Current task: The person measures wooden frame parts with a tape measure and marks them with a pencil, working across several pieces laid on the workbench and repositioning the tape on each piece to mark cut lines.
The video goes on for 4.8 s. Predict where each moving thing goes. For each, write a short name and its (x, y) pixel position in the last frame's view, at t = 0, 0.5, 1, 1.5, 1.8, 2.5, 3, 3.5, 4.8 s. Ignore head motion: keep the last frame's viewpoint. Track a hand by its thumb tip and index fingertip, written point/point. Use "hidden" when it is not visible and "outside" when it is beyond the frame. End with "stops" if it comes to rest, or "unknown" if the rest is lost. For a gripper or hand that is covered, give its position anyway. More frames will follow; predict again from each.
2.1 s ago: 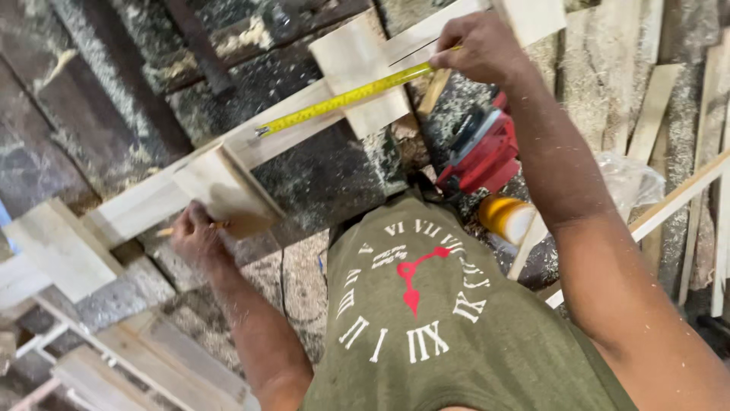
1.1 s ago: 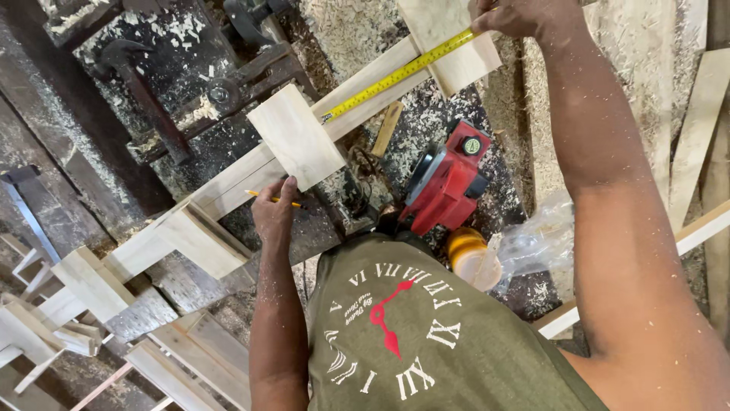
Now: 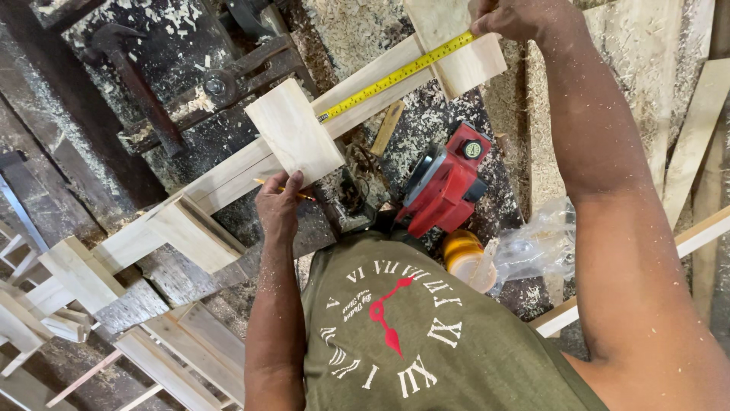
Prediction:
yellow tape measure: (401, 74) (403, 73) (404, 73) (409, 71) (430, 28) (295, 138) (293, 140) stops
orange pencil: (284, 190) (286, 189) (288, 189) (288, 188) (290, 185) (189, 268) (202, 255) (197, 249) (195, 249)
left hand: (298, 174)/(293, 172) (300, 174)/(296, 170) (298, 173)/(296, 170) (302, 171)/(301, 170) (306, 171)/(303, 168) (205, 241)/(186, 246) (208, 235)/(203, 233) (204, 227)/(197, 219) (202, 233)/(194, 222)
right hand: (472, 28)/(474, 26) (476, 25)/(478, 24) (474, 28)/(477, 24) (477, 26)/(483, 23) (487, 26)/(500, 16) (345, 102)/(354, 92) (343, 106)/(352, 95) stops

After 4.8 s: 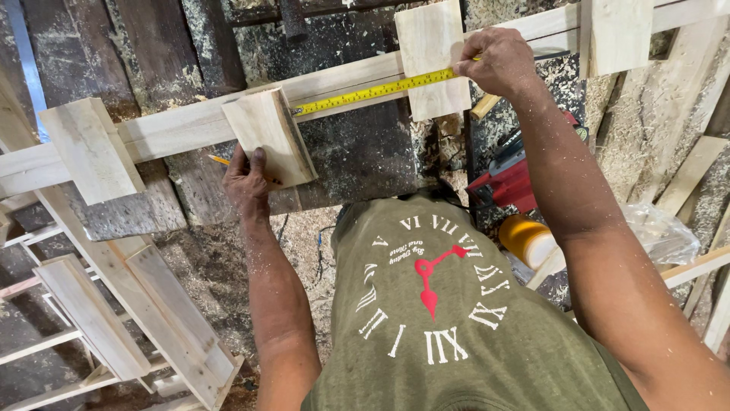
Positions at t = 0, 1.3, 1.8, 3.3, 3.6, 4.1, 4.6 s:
yellow tape measure: (381, 90) (269, 105) (247, 114) (232, 113) (239, 112) (136, 114) (108, 132)
orange pencil: (242, 169) (185, 192) (185, 196) (182, 191) (182, 209) (79, 259) (92, 248)
left hand: (260, 153)/(246, 139) (193, 172)/(187, 165) (196, 178)/(193, 171) (195, 175)/(191, 169) (190, 195)/(191, 188) (74, 240)/(80, 235) (72, 229)/(76, 224)
right hand: (454, 69)/(466, 62) (331, 86)/(341, 80) (313, 98)/(323, 95) (296, 94)/(306, 88) (302, 94)/(313, 88) (195, 95)/(202, 86) (160, 109)/(168, 102)

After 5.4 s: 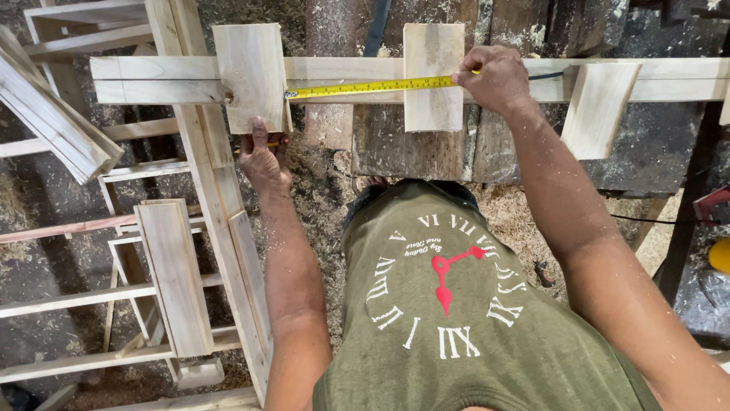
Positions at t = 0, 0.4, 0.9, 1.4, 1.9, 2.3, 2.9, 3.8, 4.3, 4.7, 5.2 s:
yellow tape measure: (376, 87) (374, 90) (374, 89) (376, 89) (377, 89) (376, 86) (377, 86) (380, 93) (561, 86) (508, 90) (504, 92)
orange pencil: (267, 144) (269, 139) (265, 135) (263, 135) (264, 136) (260, 135) (261, 137) (253, 143) (308, 210) (396, 206) (478, 157)
left hand: (258, 123)/(258, 124) (253, 121)/(250, 120) (251, 112)/(245, 112) (248, 108)/(242, 107) (250, 108)/(248, 100) (247, 108)/(242, 99) (247, 110)/(244, 103) (229, 123)/(237, 114) (278, 190)/(299, 203) (395, 184)/(397, 184) (505, 149)/(489, 142)
right hand: (455, 78)/(464, 79) (453, 81)/(462, 82) (453, 81)/(460, 82) (453, 81)/(461, 81) (455, 83)/(463, 83) (456, 84)/(464, 83) (456, 84)/(464, 84) (468, 88)/(476, 88) (646, 102)/(658, 101) (589, 88)/(596, 87) (582, 85)/(590, 83)

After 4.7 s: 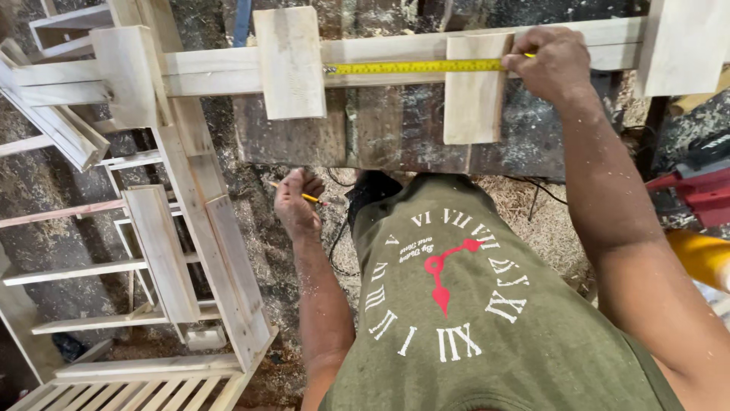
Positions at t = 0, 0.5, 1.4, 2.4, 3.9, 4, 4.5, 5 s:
yellow tape measure: (420, 66) (410, 69) (413, 67) (410, 69) (593, 66) (579, 65) (568, 68) (567, 70)
orange pencil: (298, 193) (382, 142) (427, 106) (427, 106) (394, 129) (388, 149) (493, 161) (588, 105)
left hand: (294, 171)/(300, 171) (406, 132)/(398, 125) (459, 96)/(448, 82) (451, 94)/(448, 80) (420, 110)/(403, 101) (413, 132)/(396, 125) (523, 154)/(511, 146) (641, 86)/(609, 79)
right hand: (507, 59)/(517, 57) (496, 55)/(507, 52) (499, 55)/(510, 51) (500, 55)/(509, 52) (704, 58)/(723, 55) (679, 58)/(691, 56) (658, 56)/(669, 49) (666, 56)/(679, 50)

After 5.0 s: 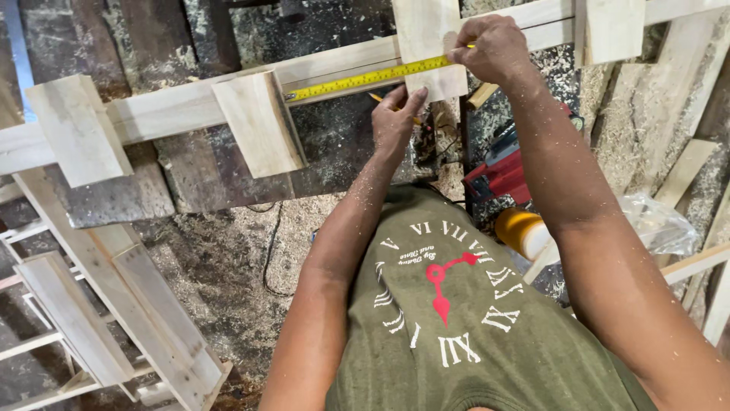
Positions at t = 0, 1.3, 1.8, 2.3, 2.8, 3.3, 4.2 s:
left hand: (424, 86)/(411, 80) (413, 84)/(406, 74) stops

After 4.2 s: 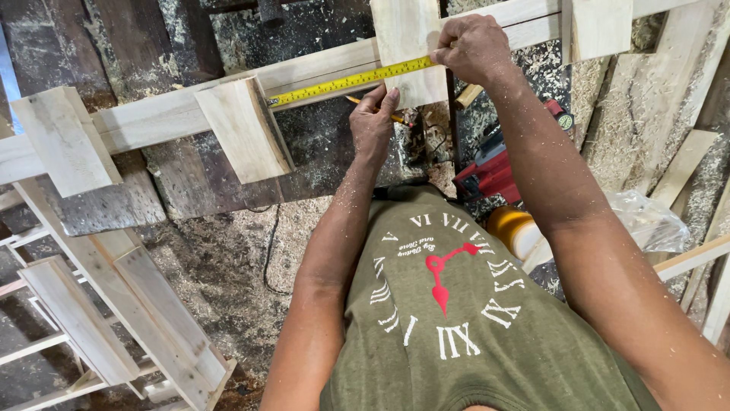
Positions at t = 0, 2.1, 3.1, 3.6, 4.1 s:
yellow tape measure: (356, 80) (493, 48) (502, 49) stops
orange pencil: (378, 110) (391, 53) (532, 2) (526, 10) (525, 10)
left hand: (397, 85)/(392, 75) (422, 47)/(407, 38) outside outside outside
right hand: (429, 52)/(441, 46) (566, 29)/(567, 28) (564, 26)/(564, 26) (568, 21)/(564, 25) (573, 17)/(566, 23)

